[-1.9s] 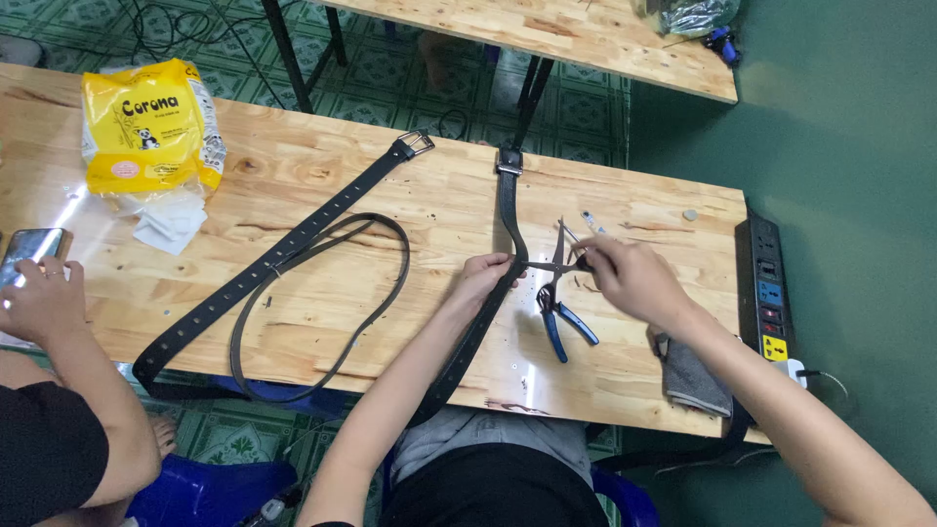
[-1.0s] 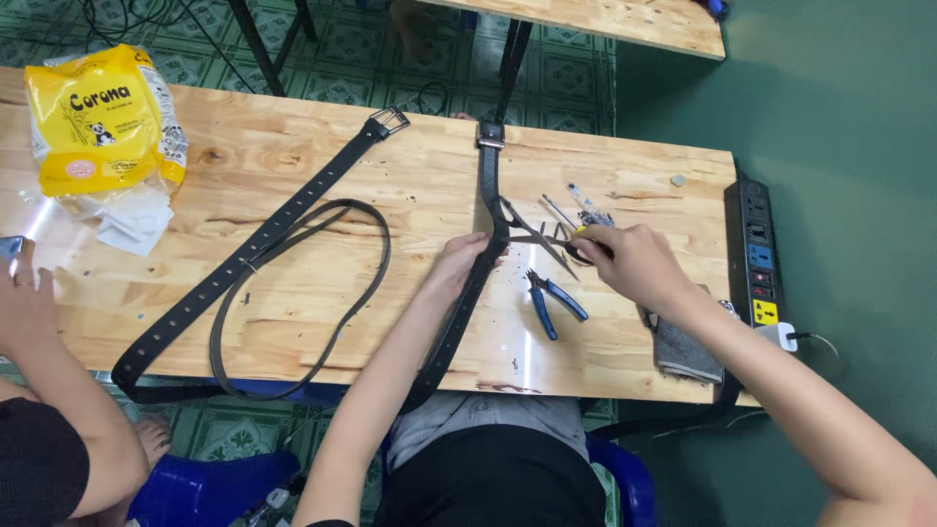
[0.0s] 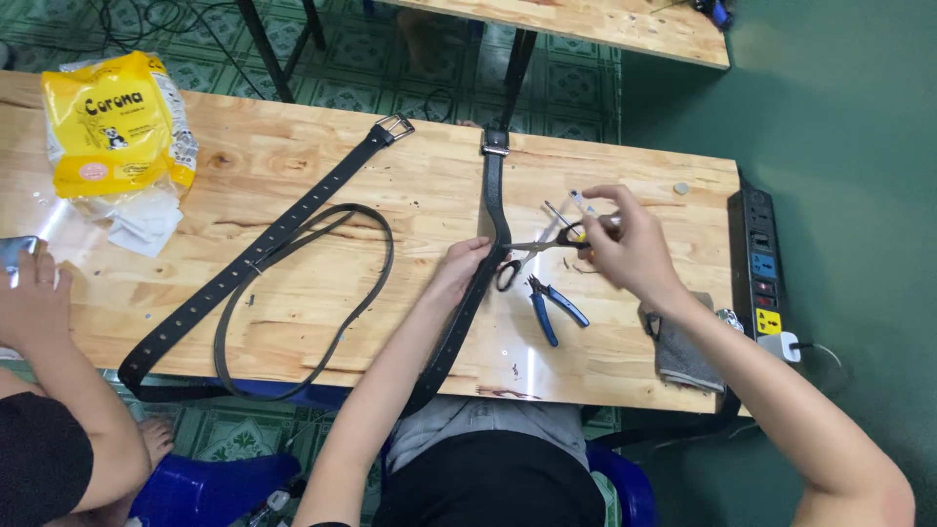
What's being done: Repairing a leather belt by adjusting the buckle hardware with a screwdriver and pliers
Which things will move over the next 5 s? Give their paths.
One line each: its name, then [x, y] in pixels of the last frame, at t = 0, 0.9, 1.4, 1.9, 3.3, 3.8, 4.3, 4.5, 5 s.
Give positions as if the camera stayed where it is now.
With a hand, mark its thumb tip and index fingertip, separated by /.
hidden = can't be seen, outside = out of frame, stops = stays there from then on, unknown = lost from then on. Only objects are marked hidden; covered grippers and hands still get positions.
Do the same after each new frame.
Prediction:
black-handled scissors: [539, 247] [549, 246] [547, 246] [534, 257] [542, 254] [544, 259] [536, 272] [546, 276] [540, 263]
right hand: [587, 226]/[580, 198] [593, 252]/[599, 244] [602, 243]/[599, 242] [572, 294]/[564, 263] [570, 267]/[575, 244] [585, 276]/[577, 267] [574, 302]/[571, 297] [558, 287]/[562, 279] [571, 280]/[569, 244]

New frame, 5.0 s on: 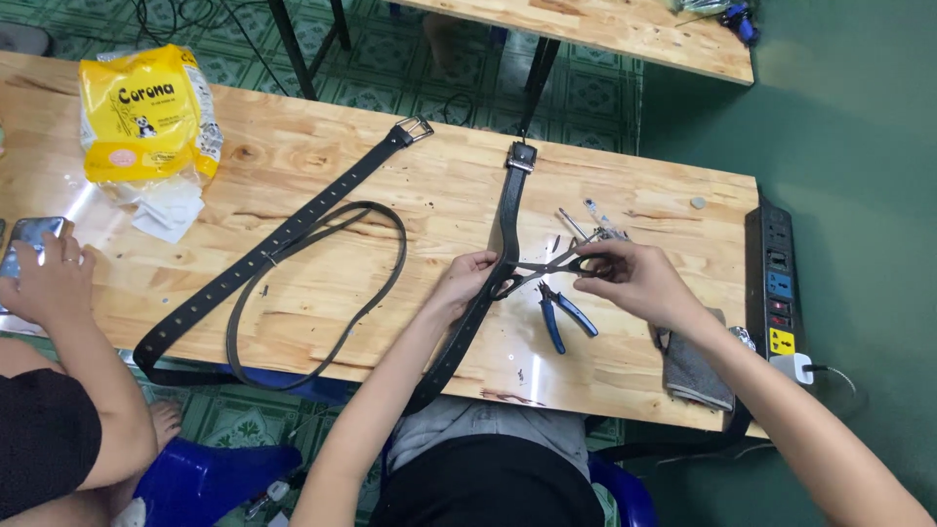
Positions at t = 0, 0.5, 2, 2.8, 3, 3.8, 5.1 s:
black-handled scissors: [548, 268] [547, 272] [594, 276] [683, 260] [684, 259] [672, 254] [672, 254]
blue-handled cutting pliers: [559, 312] [559, 312] [559, 312] [559, 312] [559, 312] [559, 316] [539, 306]
right hand: [578, 287]/[577, 250] [579, 289]/[568, 281] [647, 280]/[629, 269] [688, 288]/[698, 279] [668, 294]/[698, 276] [551, 331]/[569, 305] [527, 300]/[544, 278]

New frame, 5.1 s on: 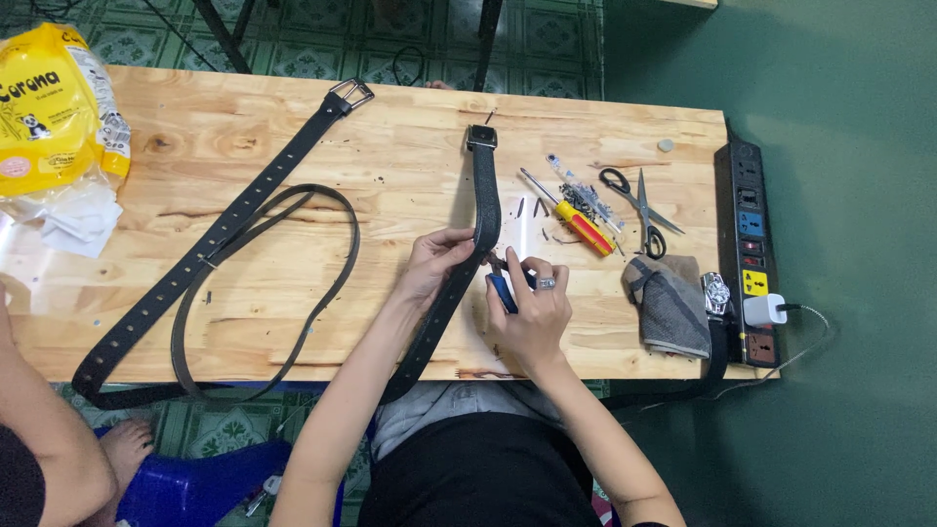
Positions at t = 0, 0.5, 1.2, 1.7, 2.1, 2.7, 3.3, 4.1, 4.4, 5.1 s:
black leather belt with square buckle: [463, 272] [463, 272] [464, 271] [464, 271] [459, 273] [462, 266] [461, 266] [473, 288] [475, 282] [488, 284]
blue-handled cutting pliers: [505, 281] [512, 278] [506, 271] [506, 267] [501, 262] [522, 265] [526, 263] [554, 263] [560, 278] [556, 289]
left hand: [477, 243]/[477, 230] [481, 241]/[480, 229] [480, 244]/[478, 233] [482, 245]/[479, 235] [482, 244]/[476, 233] [477, 234]/[474, 225] [481, 236]/[481, 242] [465, 283]/[475, 288] [467, 269]/[479, 271] [477, 284]/[487, 285]
right hand: [490, 277]/[506, 251] [499, 275]/[516, 252] [511, 274]/[508, 249] [513, 270]/[507, 248] [508, 266]/[500, 244] [515, 270]/[522, 241] [520, 264]/[525, 237] [542, 262]/[552, 235] [547, 275]/[557, 243] [545, 285]/[553, 256]

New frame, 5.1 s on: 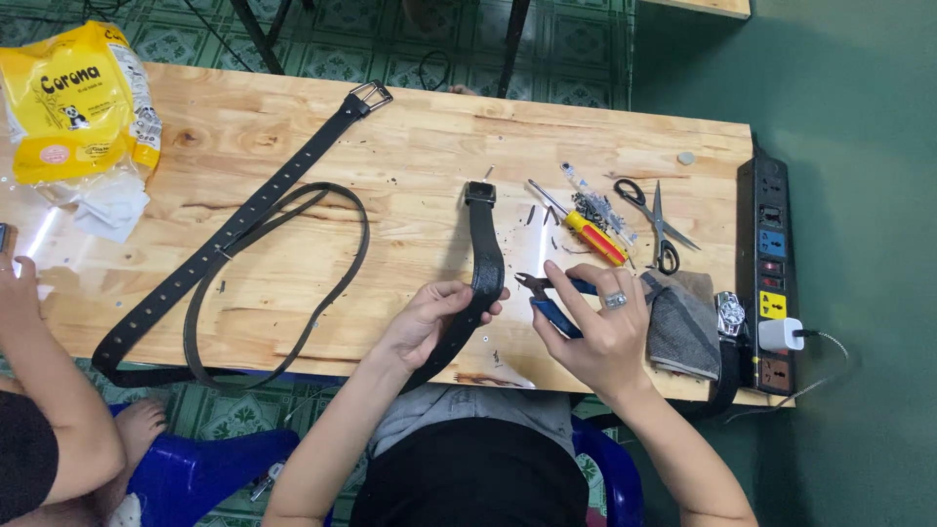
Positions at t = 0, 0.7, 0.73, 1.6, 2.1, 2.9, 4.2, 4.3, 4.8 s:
black leather belt with square buckle: [485, 291] [488, 290] [488, 290] [478, 279] [459, 294] [472, 281] [475, 278] [475, 278] [463, 276]
blue-handled cutting pliers: [550, 300] [549, 309] [548, 311] [530, 315] [517, 311] [528, 311] [514, 306] stops
left hand: [474, 290]/[484, 292] [475, 293]/[485, 300] [475, 293]/[484, 301] [473, 287]/[475, 297] [457, 269]/[462, 278] [465, 283]/[470, 295] [479, 290]/[474, 302] [479, 288]/[475, 300] [461, 274]/[463, 288]
right hand: [538, 296]/[546, 267] [538, 306]/[544, 278] [538, 307]/[544, 279] [523, 312]/[525, 285] [512, 313]/[511, 284] [524, 312]/[523, 281] [520, 306]/[510, 295] [520, 302]/[512, 294] [517, 314]/[520, 287]

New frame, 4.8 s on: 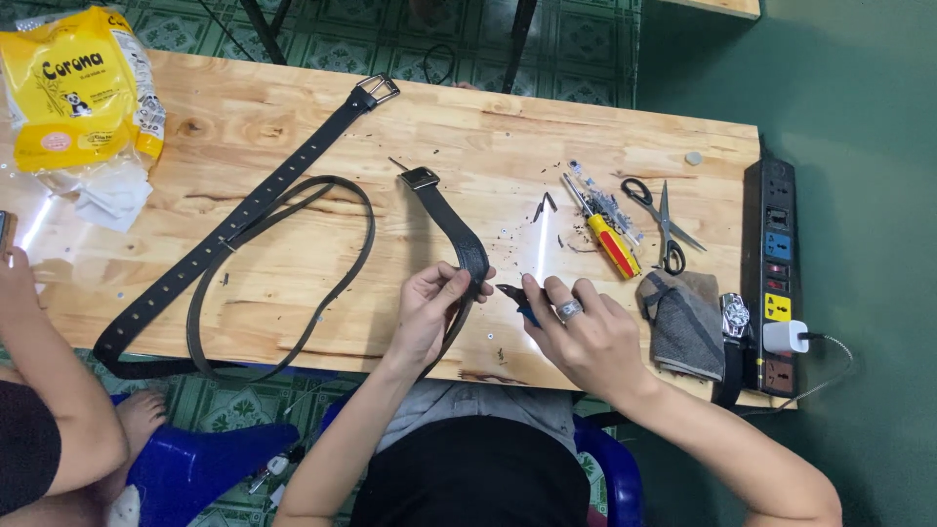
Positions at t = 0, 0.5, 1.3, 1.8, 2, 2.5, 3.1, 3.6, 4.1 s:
black leather belt with square buckle: [473, 272] [473, 275] [409, 250] [443, 257] [461, 264] [474, 283] [477, 286] [480, 288] [485, 287]
blue-handled cutting pliers: [529, 305] [543, 303] [557, 303] [520, 296] [501, 295] [515, 309] [530, 312] [523, 319] [520, 320]
left hand: [471, 270]/[473, 284] [463, 263]/[460, 254] [413, 251]/[411, 247] [433, 252]/[445, 261] [451, 266]/[464, 273] [459, 285]/[460, 294] [481, 305]/[471, 302] [487, 308]/[474, 307] [481, 298]/[482, 305]
right hand: [528, 312]/[532, 284] [546, 309]/[546, 285] [547, 305]/[556, 281] [510, 299]/[517, 271] [490, 298]/[495, 268] [495, 319]/[488, 286] [508, 323]/[510, 283] [513, 327]/[521, 293] [509, 326]/[523, 292]

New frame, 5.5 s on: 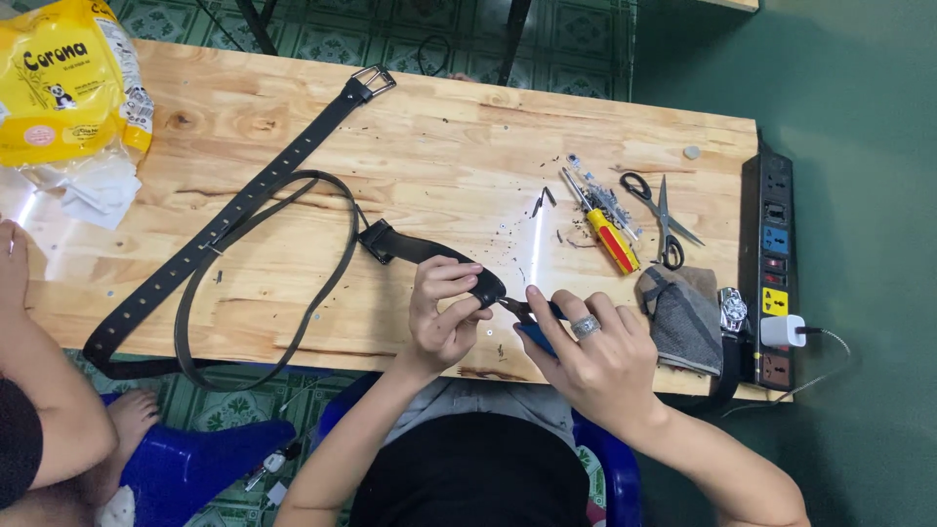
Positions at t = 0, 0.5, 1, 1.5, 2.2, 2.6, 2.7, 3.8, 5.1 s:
black leather belt with square buckle: [486, 284] [498, 281] [483, 282] [487, 282] [490, 281] [479, 272] [479, 267] [480, 230] [505, 242]
blue-handled cutting pliers: [531, 319] [533, 316] [542, 311] [536, 312] [530, 309] [581, 289] [583, 270] [543, 249] [586, 259]
left hand: [495, 311]/[488, 303] [502, 296]/[496, 303] [481, 299]/[476, 301] [489, 303]/[482, 303] [494, 302]/[486, 302] [473, 278]/[468, 288] [471, 272]/[466, 281] [484, 201]/[496, 211] [501, 241]/[502, 197]
right hand: [521, 326]/[533, 297] [528, 322]/[535, 290] [527, 312]/[528, 281] [526, 312]/[525, 281] [527, 314]/[533, 288] [554, 289]/[564, 256] [565, 274]/[574, 242] [558, 245]/[539, 224] [514, 241]/[525, 227]

